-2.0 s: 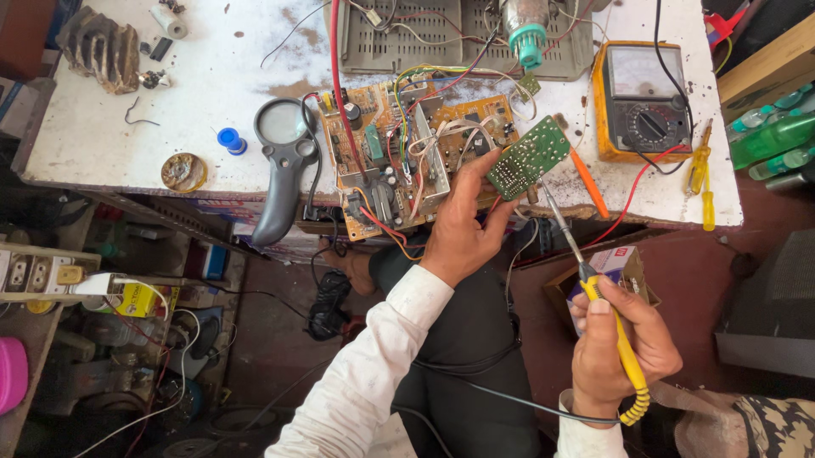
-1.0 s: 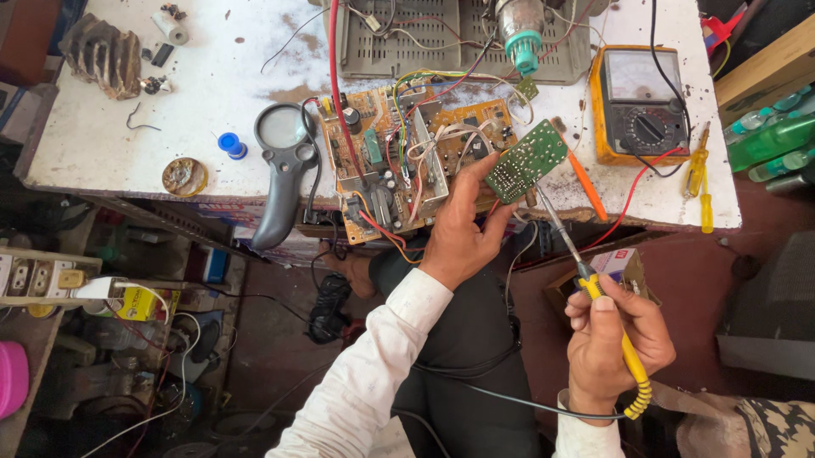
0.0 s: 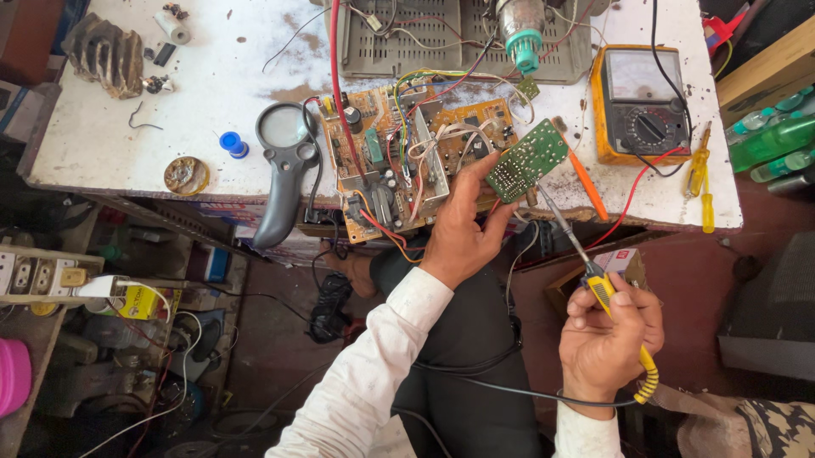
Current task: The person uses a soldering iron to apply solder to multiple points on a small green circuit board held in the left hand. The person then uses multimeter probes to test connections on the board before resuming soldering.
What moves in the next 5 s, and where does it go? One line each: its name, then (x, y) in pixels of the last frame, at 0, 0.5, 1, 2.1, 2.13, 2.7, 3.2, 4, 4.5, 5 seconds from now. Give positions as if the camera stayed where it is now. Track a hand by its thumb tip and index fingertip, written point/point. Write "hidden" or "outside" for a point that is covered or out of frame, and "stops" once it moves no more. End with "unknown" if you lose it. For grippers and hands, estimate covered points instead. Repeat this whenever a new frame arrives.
right hand: (623, 296)/(614, 284) (620, 294)/(613, 283) (620, 296)/(613, 284) (623, 298)/(615, 287) (622, 298)/(614, 286) (619, 295)/(612, 283) (623, 296)/(611, 284) (616, 298)/(605, 287) (602, 295)/(600, 279) (608, 288)/(601, 273)

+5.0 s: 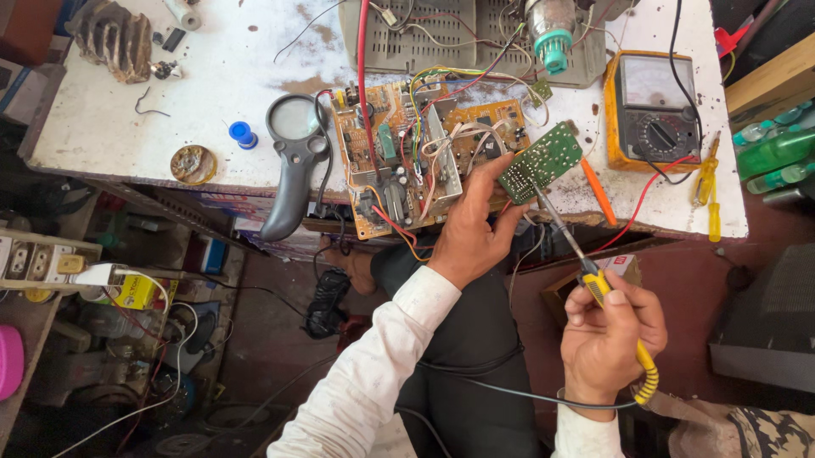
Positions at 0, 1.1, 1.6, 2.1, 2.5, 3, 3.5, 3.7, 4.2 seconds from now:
yellow-handled soldering iron: (593, 277) (594, 286) (579, 287) (577, 286) (577, 288) (577, 287) (580, 290) (580, 289) (576, 283)
right hand: (618, 294)/(611, 280) (618, 306)/(609, 294) (596, 309)/(596, 294) (591, 305)/(592, 291) (592, 308)/(592, 294) (594, 308)/(594, 294) (597, 310)/(595, 297) (597, 309)/(595, 296) (592, 304)/(591, 291)

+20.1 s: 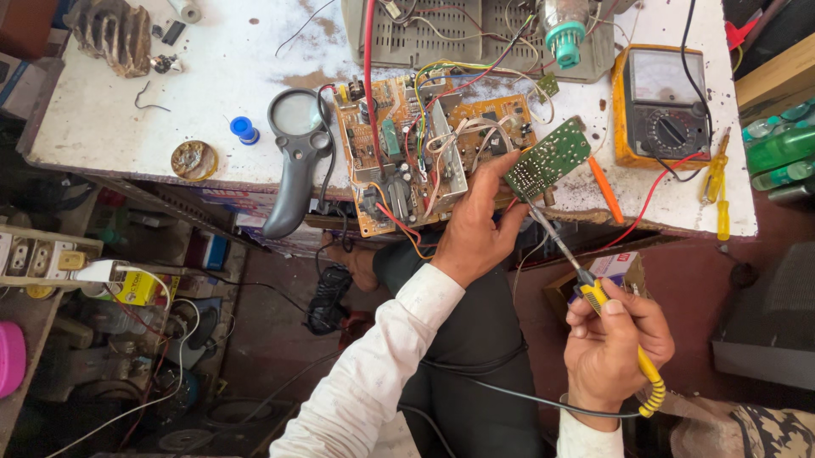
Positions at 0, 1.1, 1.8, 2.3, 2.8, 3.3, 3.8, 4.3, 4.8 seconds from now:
yellow-handled soldering iron: (591, 288) (605, 288) (608, 283) (599, 266) (598, 263) (604, 267) (607, 273) (628, 281) (624, 282)
right hand: (616, 305)/(610, 290) (630, 309)/(621, 298) (632, 303)/(626, 288) (621, 287)/(615, 269) (620, 284)/(613, 264) (628, 286)/(622, 268) (632, 293)/(622, 277) (654, 305)/(643, 291) (648, 302)/(637, 288)

